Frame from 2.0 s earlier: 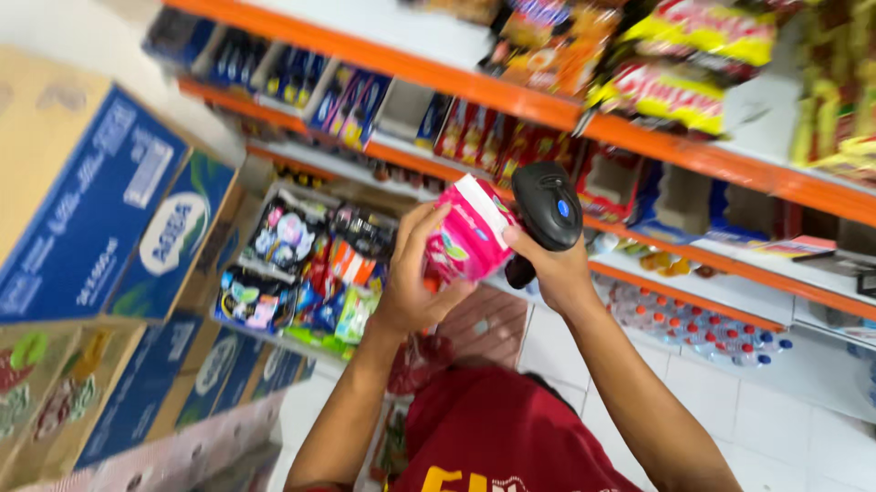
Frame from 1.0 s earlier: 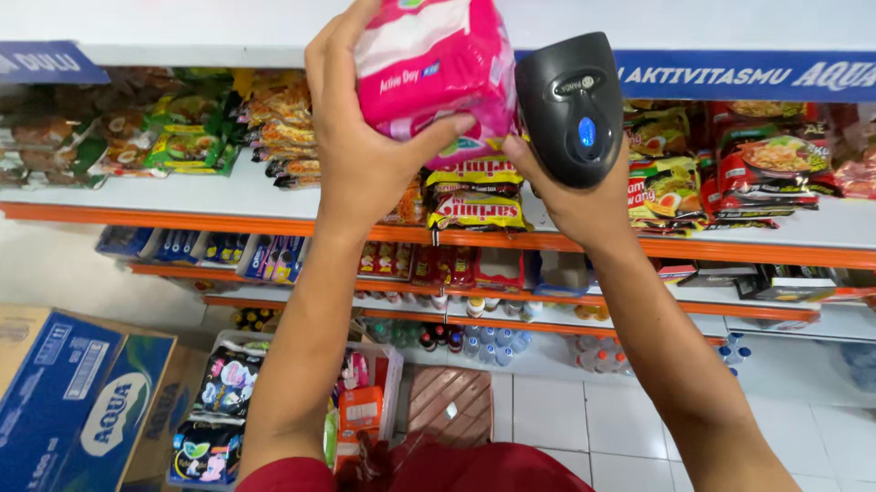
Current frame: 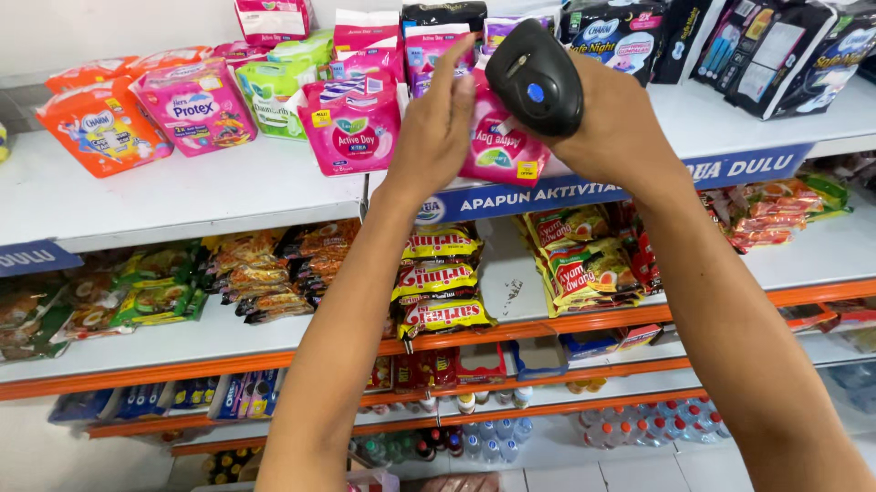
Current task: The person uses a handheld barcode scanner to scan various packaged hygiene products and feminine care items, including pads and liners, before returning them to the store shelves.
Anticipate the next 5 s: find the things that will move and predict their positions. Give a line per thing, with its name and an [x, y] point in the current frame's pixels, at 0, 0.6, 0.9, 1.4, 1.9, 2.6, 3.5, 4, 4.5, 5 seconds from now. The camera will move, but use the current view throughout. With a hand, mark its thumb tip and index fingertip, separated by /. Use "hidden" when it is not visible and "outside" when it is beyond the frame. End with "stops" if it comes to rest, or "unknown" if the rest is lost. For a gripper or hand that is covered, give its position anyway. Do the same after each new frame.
black handheld barcode scanner: [535, 79] [615, 56] [533, 84] [422, 81] [506, 27] [596, 82] [487, 300] [382, 474] outside [355, 474]
pink Active Day pad pack: [504, 134] [556, 101] [505, 132] [416, 109] [437, 94] [437, 94] [437, 94] hidden hidden hidden
purple Protex pad pack: hidden [468, 114] [412, 159] [361, 191] [439, 173] [549, 105] [516, 102] hidden hidden hidden
left hand: [477, 93]/[467, 40] [452, 123]/[454, 115] [386, 178]/[389, 162] [328, 198]/[324, 188] [415, 167]/[410, 157] [546, 146]/[547, 114] [454, 303]/[448, 290] outside outside [279, 460]/[223, 474]
right hand: [517, 113]/[538, 68] [595, 93]/[611, 81] [528, 124]/[540, 87] [442, 107]/[436, 58] [506, 76]/[517, 20] [579, 118]/[596, 75] [502, 290]/[498, 265] [405, 485]/[389, 470] outside outside/[356, 480]

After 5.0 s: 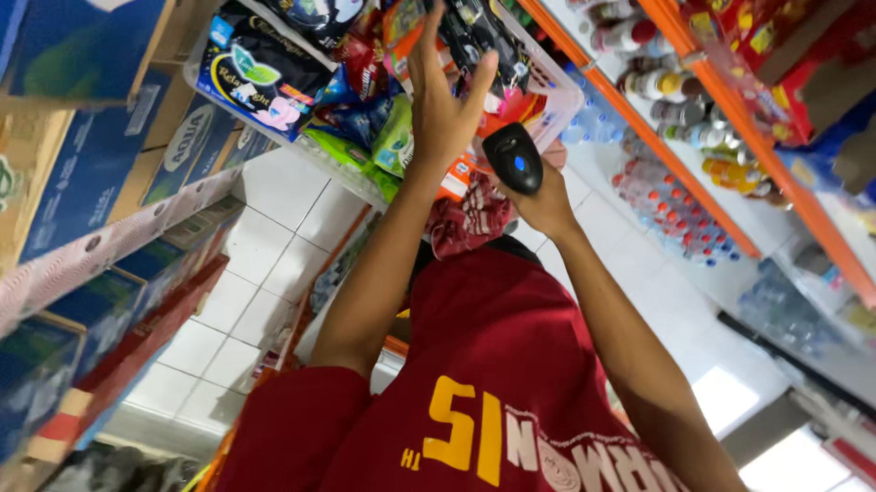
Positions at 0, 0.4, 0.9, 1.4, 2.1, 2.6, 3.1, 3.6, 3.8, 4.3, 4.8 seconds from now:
black handheld barcode scanner: [513, 157] [546, 147] [537, 128] [567, 153] [665, 153] [722, 203] [758, 243] [773, 271] [745, 269] [645, 265] [700, 257]
flat black Charm Safe Night pack: [476, 38] [449, 79] [467, 139] [497, 172] [573, 182] [620, 160] [660, 210] [675, 225] [665, 184] [660, 175] [652, 182]
left hand: [496, 69]/[437, 16] [449, 114]/[403, 47] [460, 186]/[441, 116] [478, 161]/[476, 142] [501, 151]/[513, 171] [541, 162]/[563, 163] [587, 203]/[584, 201] [605, 215]/[600, 219] [594, 197]/[588, 201] [589, 193]/[583, 195] [582, 226]/[568, 227]
right hand: [497, 186]/[507, 162] [515, 171]/[520, 161] [495, 164]/[514, 135] [525, 188]/[544, 149] [626, 183]/[645, 168] [674, 206]/[691, 195] [709, 244]/[741, 221] [737, 266]/[745, 260] [714, 269]/[709, 271] [618, 287]/[624, 275] [661, 262]/[656, 258]

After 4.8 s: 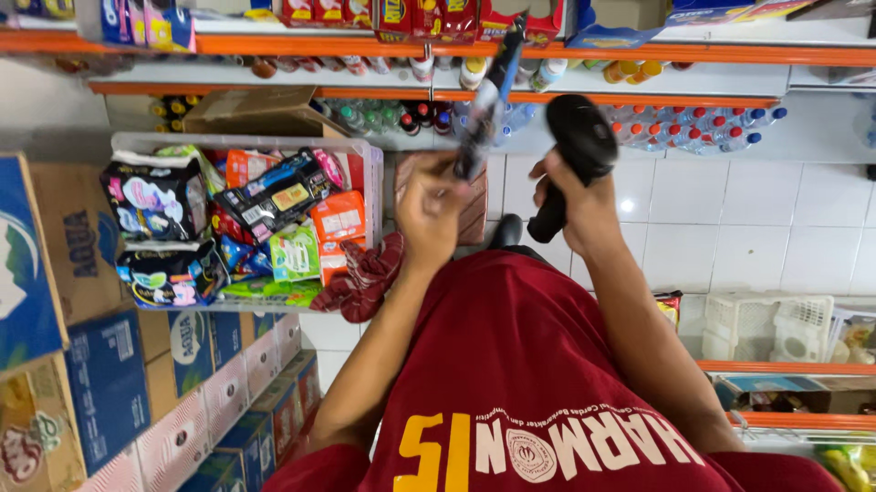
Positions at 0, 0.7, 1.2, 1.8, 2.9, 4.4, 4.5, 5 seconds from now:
black handheld barcode scanner: [579, 139] [606, 156] [666, 167] outside hidden hidden outside [518, 142]
flat black Charm Safe Night pack: [490, 98] [527, 164] [567, 188] outside hidden hidden hidden hidden
left hand: [456, 176]/[446, 184] [506, 218]/[507, 189] [528, 231]/[530, 203] [790, 165]/[805, 105] unknown
right hand: [541, 167]/[543, 164] [549, 188]/[576, 146] [608, 184]/[632, 164] [829, 218]/outside unknown

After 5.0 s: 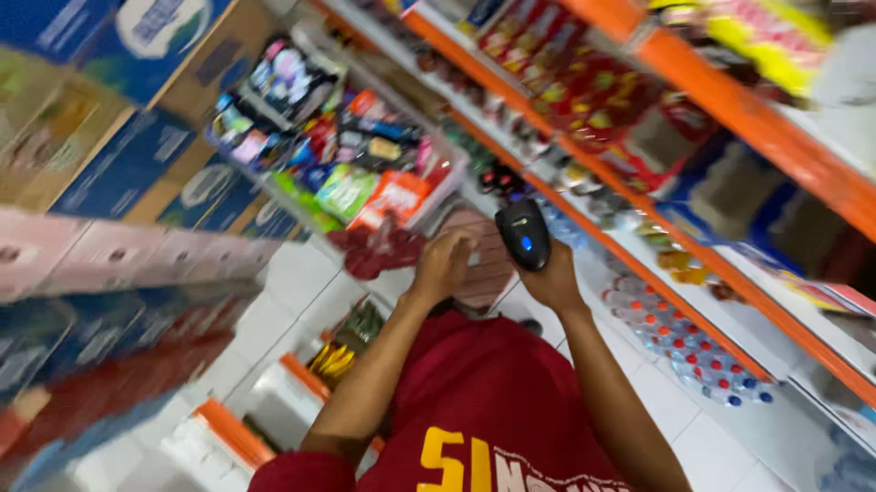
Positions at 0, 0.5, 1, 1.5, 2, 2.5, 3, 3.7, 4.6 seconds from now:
black handheld barcode scanner: [524, 234] [407, 204] [454, 148] [452, 123] [486, 132] [486, 143] [485, 136] [444, 180] [529, 195]
flat black Charm Safe Night pack: [379, 144] [379, 144] [381, 151] [395, 196] [409, 154] [410, 144] [394, 136] [380, 125] [445, 173]
left hand: [469, 243]/[473, 238] [335, 154]/[310, 144] [325, 130]/[324, 127] [363, 155]/[362, 118] [345, 161]/[335, 141] [300, 164]/[355, 147] [377, 143]/[379, 131] [389, 134]/[384, 121] [444, 170]/[444, 156]
right hand: [511, 253]/[518, 242] [399, 221]/[404, 208] [421, 162]/[430, 150] [406, 151]/[421, 137] [446, 138]/[465, 134] [457, 141]/[466, 141] [439, 148]/[459, 141] [419, 199]/[427, 198] [493, 199]/[495, 194]

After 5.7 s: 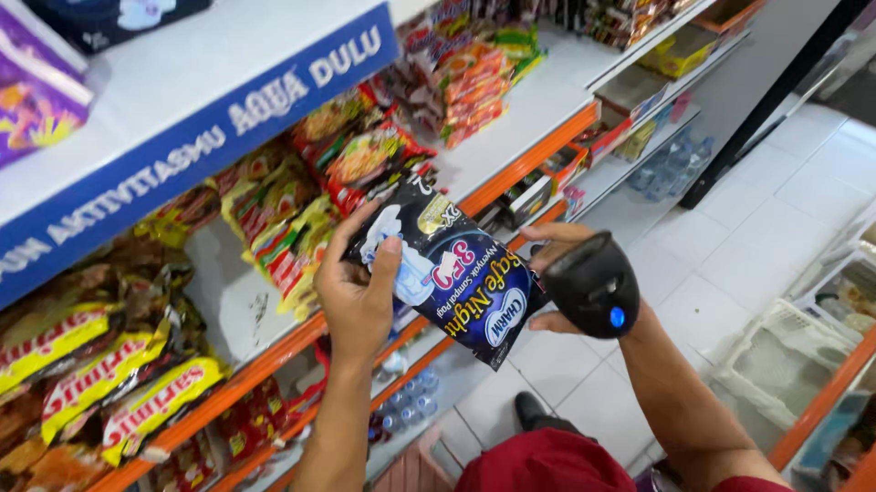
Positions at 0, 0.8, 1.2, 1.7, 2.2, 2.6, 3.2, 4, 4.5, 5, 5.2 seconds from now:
black handheld barcode scanner: [593, 286] outside outside outside [414, 266] [302, 461] outside outside outside outside outside
flat black Charm Safe Night pack: [445, 269] outside outside outside hidden hidden hidden hidden hidden hidden hidden
left hand: [396, 240]/[376, 206] outside outside outside [377, 287]/[372, 288] outside outside unknown
right hand: [528, 318]/[534, 267] outside outside outside [406, 280]/[388, 253] [314, 469]/[287, 466] outside outside outside outside outside

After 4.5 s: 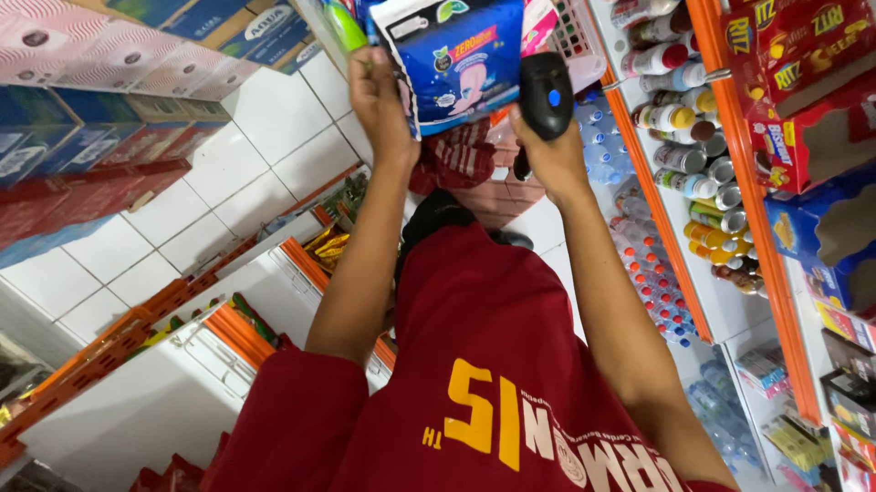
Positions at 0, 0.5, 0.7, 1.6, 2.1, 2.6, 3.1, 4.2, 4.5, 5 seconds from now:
black handheld barcode scanner: [546, 96] [598, 110] [602, 111] [615, 140] [646, 173] [656, 195] [643, 189] [657, 201] [639, 193] [631, 189]
black and blue Relax Night pad pack: [454, 57] [519, 94] [532, 83] [566, 109] [633, 92] [669, 71] [630, 134] [647, 129] [634, 133] [640, 145]
left hand: [376, 48]/[388, 57] [455, 78]/[456, 80] [472, 85]/[467, 52] [525, 139]/[524, 80] [543, 190]/[549, 83] [565, 169]/[551, 76] [547, 148]/[538, 162] [550, 161]/[525, 108] [534, 136]/[519, 114] [540, 146]/[541, 112]
right hand: [512, 117]/[519, 119] [568, 118]/[571, 96] [573, 115]/[580, 92] [581, 141]/[599, 120] [609, 165]/[629, 148] [613, 191]/[630, 162] [602, 188]/[627, 175] [625, 194]/[626, 187] [599, 192]/[616, 171] [592, 193]/[611, 173]

